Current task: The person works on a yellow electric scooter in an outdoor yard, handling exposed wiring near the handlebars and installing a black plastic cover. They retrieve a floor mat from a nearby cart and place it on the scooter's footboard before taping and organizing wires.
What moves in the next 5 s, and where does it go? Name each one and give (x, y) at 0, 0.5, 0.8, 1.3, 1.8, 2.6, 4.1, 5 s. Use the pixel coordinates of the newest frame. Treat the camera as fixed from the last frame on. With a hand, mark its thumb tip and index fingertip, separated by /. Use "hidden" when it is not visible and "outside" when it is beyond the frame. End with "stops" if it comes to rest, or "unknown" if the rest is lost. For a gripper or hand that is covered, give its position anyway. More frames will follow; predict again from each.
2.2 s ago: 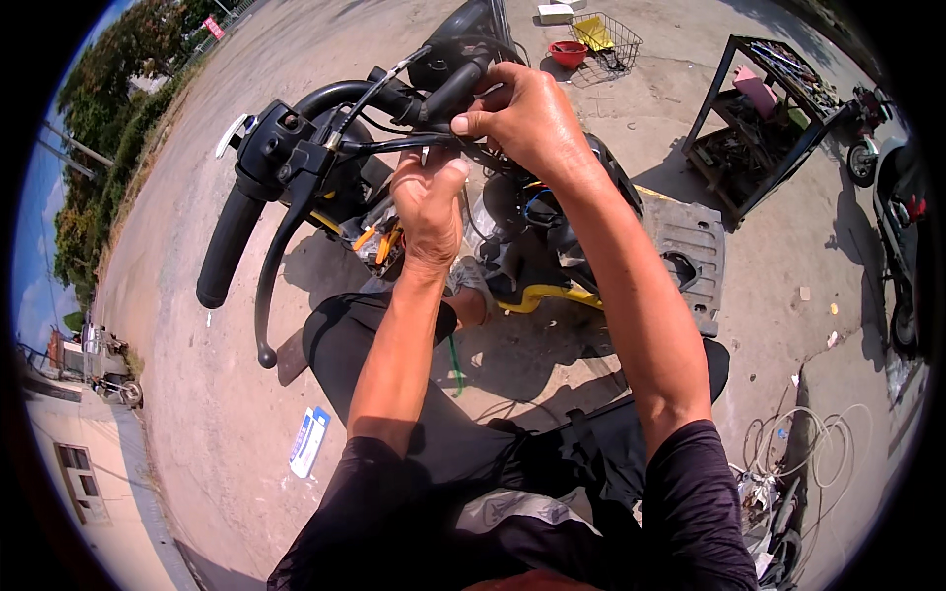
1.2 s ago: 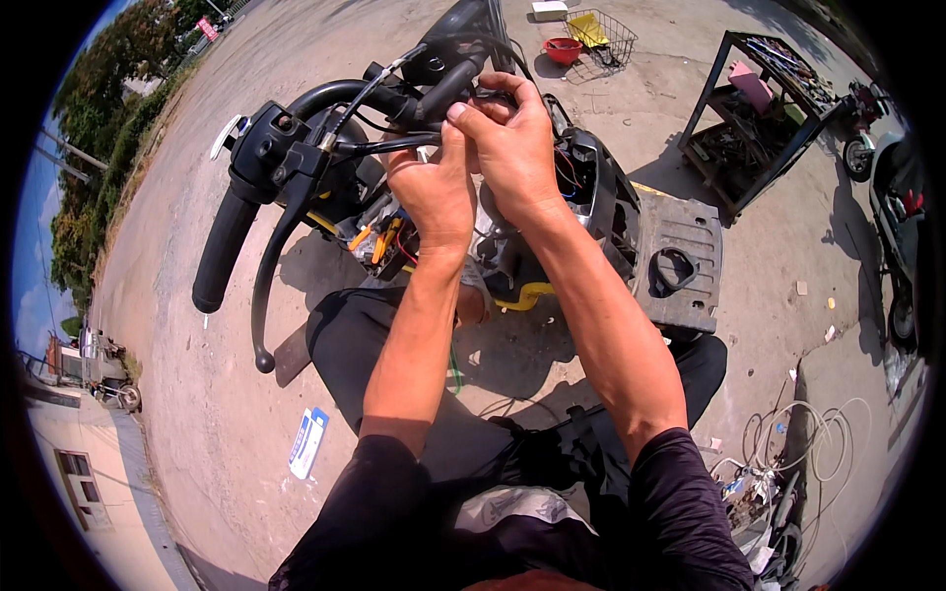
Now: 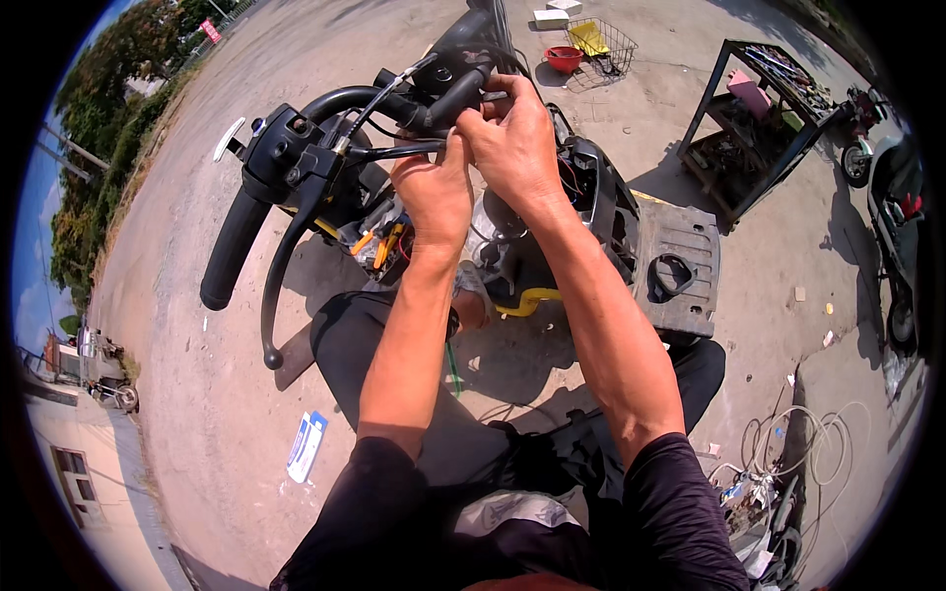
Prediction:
left hand: (461, 129)/(449, 120) (458, 125)/(456, 120) (455, 128)/(454, 125) (458, 127)/(454, 128) (461, 127)/(459, 129) (462, 124)/(459, 123) (458, 132)/(453, 120) (448, 158)/(441, 129)
right hand: (463, 114)/(486, 92) (464, 105)/(482, 101) (482, 103)/(477, 94) (484, 90)/(494, 99) (491, 85)/(496, 87) (470, 110)/(478, 109) stops

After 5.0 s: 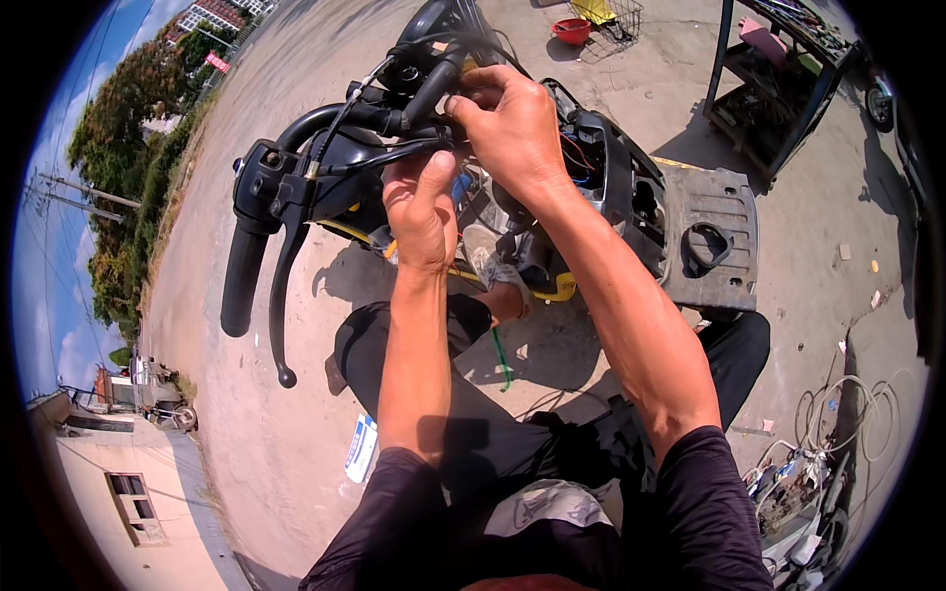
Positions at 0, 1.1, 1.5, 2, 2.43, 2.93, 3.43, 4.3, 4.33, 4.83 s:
left hand: (442, 156)/(432, 127) (400, 126)/(422, 107) (410, 126)/(427, 114) (388, 124)/(409, 104) (401, 127)/(417, 111) (400, 121)/(400, 102) (424, 124)/(420, 110) (436, 124)/(430, 107) (436, 124)/(430, 106) (443, 123)/(444, 105)
right hand: (454, 101)/(465, 86) (441, 160)/(444, 123) (442, 161)/(446, 123) (446, 155)/(446, 115) (470, 130)/(457, 112) (461, 117)/(453, 96) (457, 122)/(451, 99) (474, 130)/(461, 99) (475, 129)/(463, 98) (486, 128)/(472, 95)

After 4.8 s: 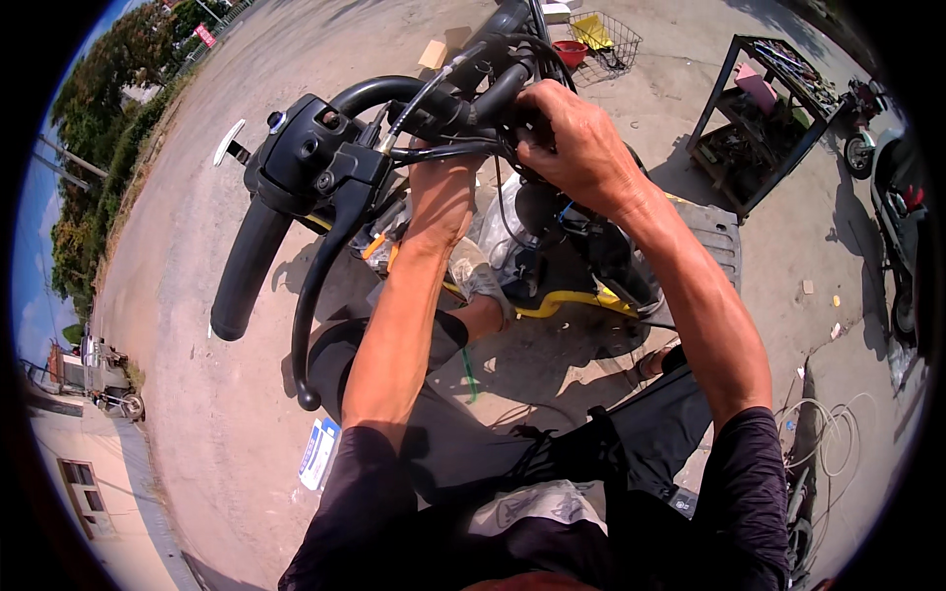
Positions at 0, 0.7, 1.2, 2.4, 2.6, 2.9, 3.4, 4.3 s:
roll of black electrical tape: (532, 126) (540, 122) (528, 102) (539, 137) (520, 176) (485, 186) hidden hidden
left hand: (481, 125)/(483, 107) (477, 157)/(471, 124) (485, 160)/(471, 125) (506, 153)/(499, 127) (482, 169)/(478, 144) (508, 193)/(499, 157) (476, 180)/(478, 157) (469, 150)/(468, 121)
right hand: (525, 138)/(520, 103) (531, 139)/(529, 115) (541, 99)/(542, 72) (555, 128)/(539, 111) (518, 194)/(531, 150) (485, 230)/(501, 174) (506, 165)/(509, 124) (495, 150)/(509, 126)

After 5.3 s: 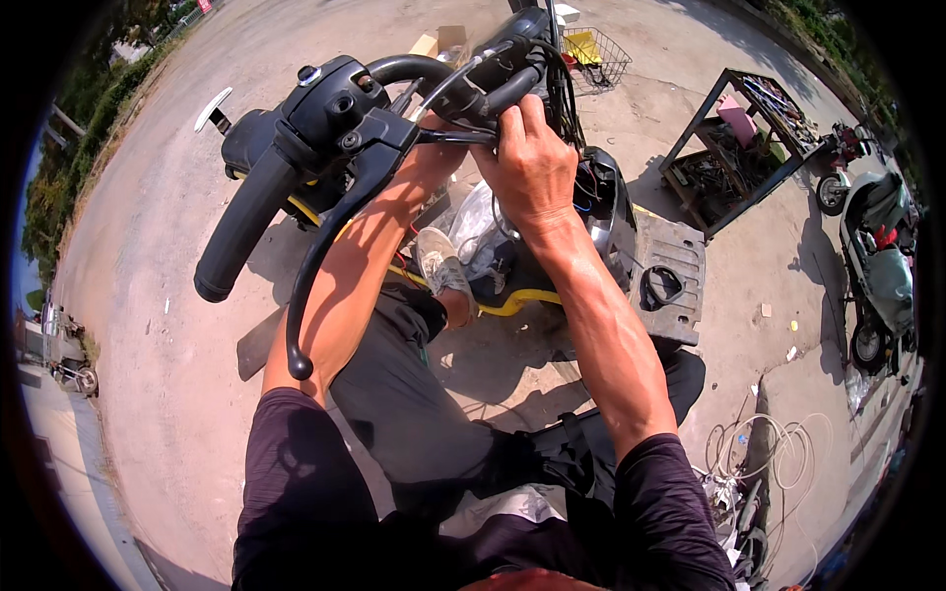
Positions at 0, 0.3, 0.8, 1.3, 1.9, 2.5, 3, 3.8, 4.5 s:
black-sleeved wiring bundle: (473, 137) (447, 139) (466, 143) (466, 143) (466, 143) (466, 143) (466, 143) (488, 149) (494, 149)
left hand: (470, 120)/(469, 121) (384, 144)/(385, 149) (429, 174)/(437, 166) (447, 174)/(447, 152) (550, 295)/(543, 288) (586, 322)/(606, 289) (485, 191)/(464, 182) (509, 178)/(506, 162) (501, 158)/(508, 144)
right hand: (480, 136)/(504, 122) (463, 118)/(487, 115) (494, 207)/(529, 152) (515, 302)/(534, 276) (502, 339)/(570, 253) (671, 281)/(689, 241) (667, 244)/(678, 222) (537, 171)/(530, 153) (533, 200)/(547, 145)

